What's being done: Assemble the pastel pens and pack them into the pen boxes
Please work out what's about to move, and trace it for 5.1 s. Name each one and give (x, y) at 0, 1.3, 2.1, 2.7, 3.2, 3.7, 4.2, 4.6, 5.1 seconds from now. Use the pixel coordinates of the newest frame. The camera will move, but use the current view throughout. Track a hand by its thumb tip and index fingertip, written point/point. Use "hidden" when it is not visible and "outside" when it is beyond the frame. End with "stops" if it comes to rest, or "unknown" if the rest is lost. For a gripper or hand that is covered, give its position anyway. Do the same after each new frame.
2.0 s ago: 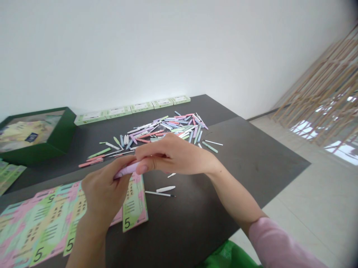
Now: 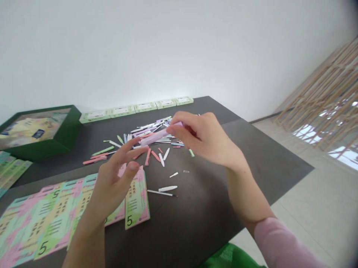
lilac pen barrel: (158, 135) (155, 153) (157, 154) (159, 155) (157, 156) (152, 156) (148, 154) (133, 153) (153, 161)
left hand: (138, 160)/(139, 139) (156, 157)/(155, 155) unknown
right hand: (162, 132)/(170, 143) (148, 134)/(157, 143) (165, 142)/(158, 139) (164, 138)/(161, 137) (165, 138)/(161, 135) (160, 141)/(156, 139) (161, 142)/(159, 140) (162, 140)/(156, 140) (153, 146)/(142, 147)

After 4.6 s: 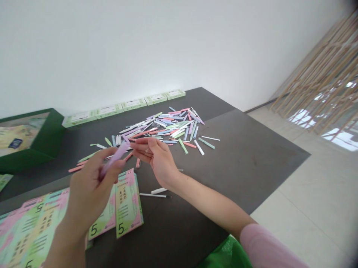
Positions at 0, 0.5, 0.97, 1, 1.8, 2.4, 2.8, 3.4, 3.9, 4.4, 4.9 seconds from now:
lilac pen barrel: (115, 159) (138, 166) (137, 169) (137, 170) (105, 168) (125, 169) (120, 169) (121, 177) (114, 178) (121, 160) (135, 147)
left hand: (122, 159)/(121, 153) (133, 167)/(136, 159) (133, 168)/(134, 165) (134, 168)/(135, 165) (125, 170)/(127, 165) (132, 173)/(131, 179) (123, 172)/(126, 179) (125, 174)/(129, 180) (122, 173)/(126, 179) (125, 170)/(126, 177) (128, 173)/(139, 167)
right hand: (149, 141)/(139, 142) (136, 149)/(120, 152) (127, 151)/(116, 162) (126, 151)/(116, 163) (124, 172)/(126, 168) (132, 148)/(123, 155) (137, 154)/(123, 157) (115, 163)/(130, 171) (93, 186)/(136, 174) (108, 170)/(122, 168) (138, 123)/(146, 137)

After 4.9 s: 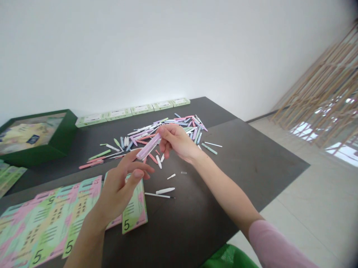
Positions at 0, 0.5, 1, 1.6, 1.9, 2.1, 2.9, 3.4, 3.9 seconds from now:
lilac pen barrel: (149, 147) (151, 150) (148, 157) (152, 163) (152, 168) (151, 167) (121, 189) (92, 196) (94, 194)
left hand: (143, 168)/(150, 166) (145, 165)/(142, 149) (147, 163)/(142, 154) (149, 172)/(142, 170) (153, 174)/(145, 177) (148, 174)/(143, 179) (123, 201)/(130, 211) (87, 204)/(101, 209) (91, 210)/(106, 219)
right hand: (154, 126)/(157, 139) (155, 129)/(159, 146) (153, 141)/(154, 150) (163, 149)/(153, 151) (157, 153)/(148, 156) (160, 153)/(150, 154) (173, 168)/(174, 171) (166, 166)/(170, 161) (174, 162)/(175, 162)

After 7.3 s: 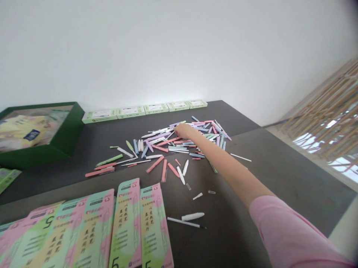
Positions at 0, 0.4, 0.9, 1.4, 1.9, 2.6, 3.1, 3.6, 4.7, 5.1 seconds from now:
lilac pen barrel: hidden hidden hidden outside outside outside outside outside (167, 243) (171, 209)

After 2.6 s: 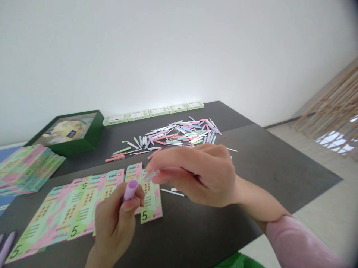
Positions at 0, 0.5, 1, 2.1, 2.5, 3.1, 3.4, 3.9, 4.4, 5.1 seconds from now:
lilac pen barrel: (130, 191) (131, 194) (126, 183) (146, 174) (151, 161) (152, 166) (153, 165) (151, 159) (152, 162) (157, 156)
small clear plastic pen insert: (151, 176) (133, 187) hidden hidden hidden hidden hidden hidden hidden hidden
left hand: (130, 197)/(138, 207) (134, 197)/(138, 207) (129, 184)/(135, 202) (150, 185)/(154, 166) (144, 182)/(150, 174) (150, 173)/(149, 164) (149, 175)/(147, 164) (110, 166)/(137, 153) unknown
right hand: (158, 178)/(136, 171) (141, 188)/(131, 188) (138, 180)/(130, 180) (150, 154)/(154, 166) (159, 138)/(163, 158) (154, 151)/(157, 167) (156, 149)/(159, 164) (161, 132)/(166, 151) (136, 153)/(157, 159) (151, 119)/(172, 143)

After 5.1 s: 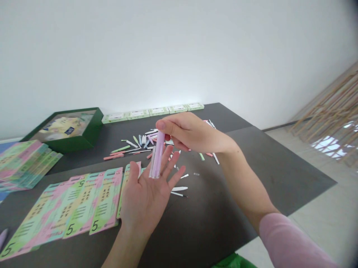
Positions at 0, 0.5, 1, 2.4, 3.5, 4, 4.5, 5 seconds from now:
lilac pen barrel: (158, 154) (154, 167) (154, 161) (161, 145) (152, 196) (154, 201) (157, 206) (148, 205)
left hand: (135, 161)/(159, 146) (136, 161)/(156, 143) (129, 160)/(152, 143) (157, 158)/(166, 152) (162, 202)/(159, 208) (156, 206)/(155, 216) (160, 209)/(161, 211) (153, 209)/(148, 196)
right hand: (153, 117)/(173, 141) (147, 159)/(159, 164) (148, 139)/(163, 154) (169, 128)/(173, 144) (180, 186)/(184, 190) (190, 184)/(191, 189) (192, 183)/(192, 185) (190, 186)/(190, 189)

